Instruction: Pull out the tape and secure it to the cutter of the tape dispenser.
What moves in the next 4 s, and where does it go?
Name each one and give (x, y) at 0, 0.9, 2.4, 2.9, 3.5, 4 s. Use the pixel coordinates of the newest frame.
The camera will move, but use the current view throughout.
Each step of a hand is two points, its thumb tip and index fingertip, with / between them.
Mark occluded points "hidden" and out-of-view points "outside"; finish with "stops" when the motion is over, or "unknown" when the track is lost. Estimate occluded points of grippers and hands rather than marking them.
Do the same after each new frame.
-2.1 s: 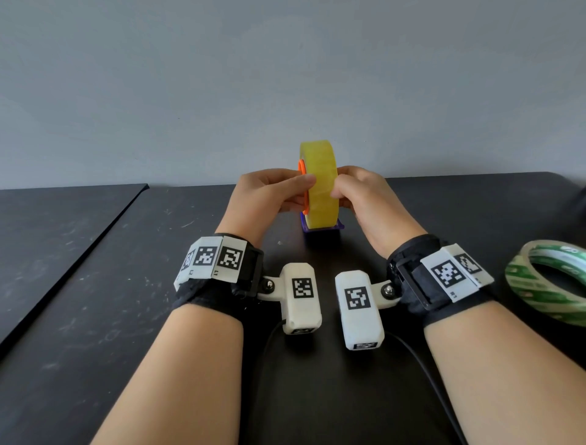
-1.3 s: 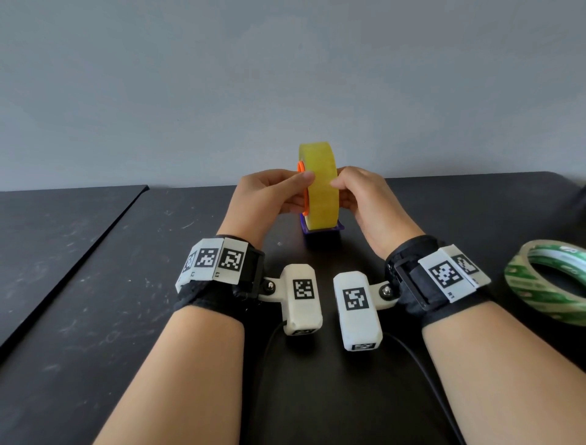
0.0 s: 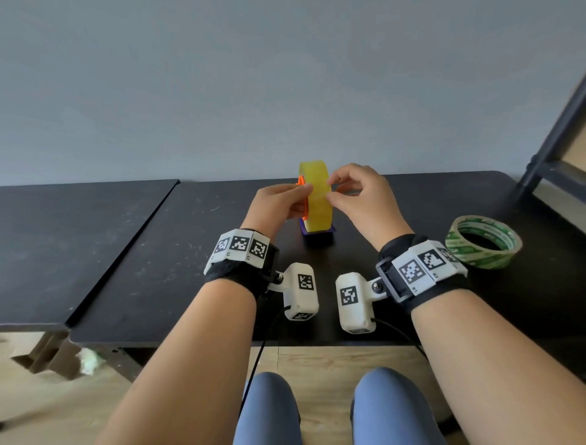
orange and blue tape dispenser with yellow tape: (316, 200) (314, 207) (315, 212) (320, 198) stops
left hand: (311, 186)/(312, 194) (318, 219)/(318, 203) (302, 196)/(314, 201) (314, 217)/(323, 218) (307, 205)/(316, 207) (335, 200)/(329, 210)
right hand: (330, 196)/(327, 185) (326, 185)/(321, 188) (325, 167)/(319, 167) (334, 162)/(327, 162) (335, 163)/(325, 165) (342, 169)/(330, 157)

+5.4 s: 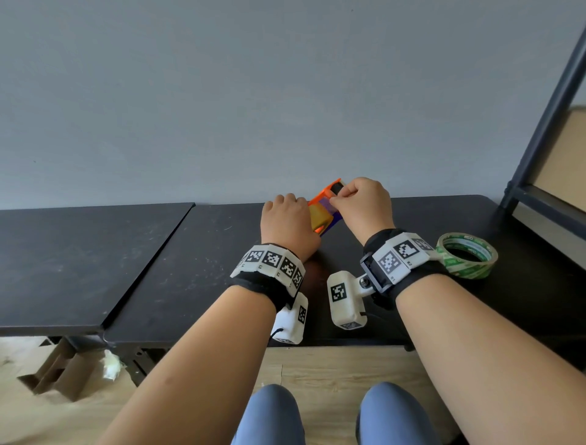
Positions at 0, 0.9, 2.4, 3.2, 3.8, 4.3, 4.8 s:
orange and blue tape dispenser with yellow tape: (322, 211) (324, 212) (313, 220) (311, 224) (318, 226) (325, 216) (323, 212)
left hand: (318, 225)/(303, 212) (314, 225)/(302, 212) (301, 228)/(294, 215) (302, 236)/(305, 215) (298, 227)/(312, 194) (317, 185)/(318, 163) (290, 169)/(293, 166)
right hand: (337, 198)/(335, 203) (357, 182)/(354, 185) (348, 198)/(335, 190) (348, 218)/(329, 201) (342, 240)/(326, 235) (335, 237)/(330, 224) (320, 204)/(326, 215)

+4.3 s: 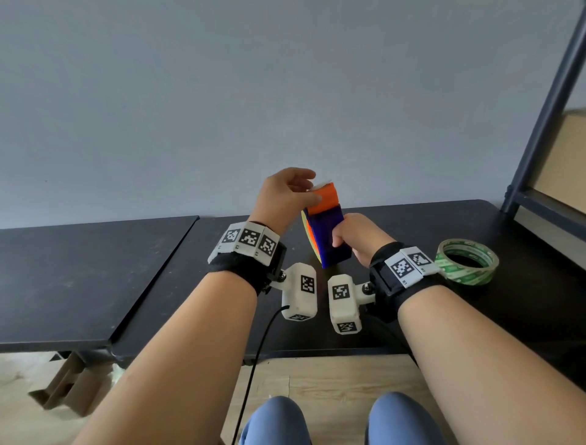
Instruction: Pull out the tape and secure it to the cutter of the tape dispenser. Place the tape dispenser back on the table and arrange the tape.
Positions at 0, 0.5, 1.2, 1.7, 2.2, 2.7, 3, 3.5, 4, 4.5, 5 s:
orange and blue tape dispenser with yellow tape: (324, 227) (322, 223) (320, 224) (320, 223) (315, 228) (315, 237) (313, 236) (314, 237) (331, 240) stops
green and white tape roll: (467, 261) (467, 261) (467, 261) (467, 261) (467, 261) (467, 261) (467, 261) (467, 261) (467, 261) (457, 252) (400, 237)
left hand: (315, 197)/(315, 175) (289, 182)/(292, 179) (293, 193)/(296, 189) (294, 198)/(299, 193) (280, 226)/(290, 212) (279, 254)/(291, 238) (274, 254)/(291, 250) (264, 250)/(276, 240) (300, 248)/(310, 231) (330, 250)/(338, 226) (311, 245)/(321, 220)
right hand: (335, 247)/(330, 234) (319, 215)/(325, 226) (312, 213)/(319, 227) (312, 213)/(319, 227) (326, 233)/(327, 223) (320, 243)/(321, 237) (326, 241)/(321, 242) (331, 239)/(329, 224) (379, 244)/(381, 226) (424, 262)/(421, 257) (384, 249)/(370, 235)

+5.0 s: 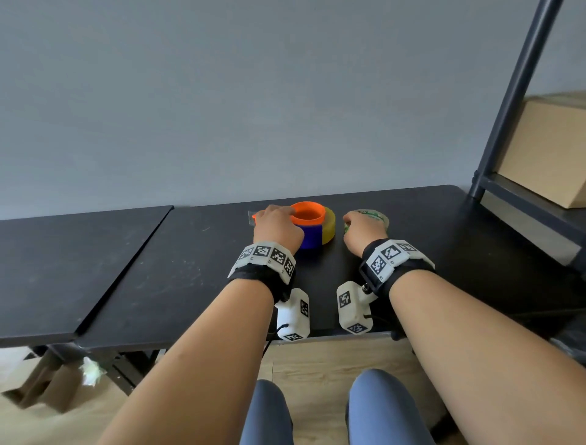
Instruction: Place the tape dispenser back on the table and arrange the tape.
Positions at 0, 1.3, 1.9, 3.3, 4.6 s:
orange and blue tape dispenser with yellow tape: (304, 225) (289, 221) (287, 219) (289, 218) (303, 225)
left hand: (283, 231)/(293, 207) (246, 221)/(246, 207) (236, 225)/(244, 227) (246, 214)/(252, 227) (297, 214)/(306, 212)
right hand: (355, 234)/(343, 221) (291, 228)/(295, 229) (288, 227)/(294, 234) (288, 224)/(296, 232) (330, 210)/(325, 217)

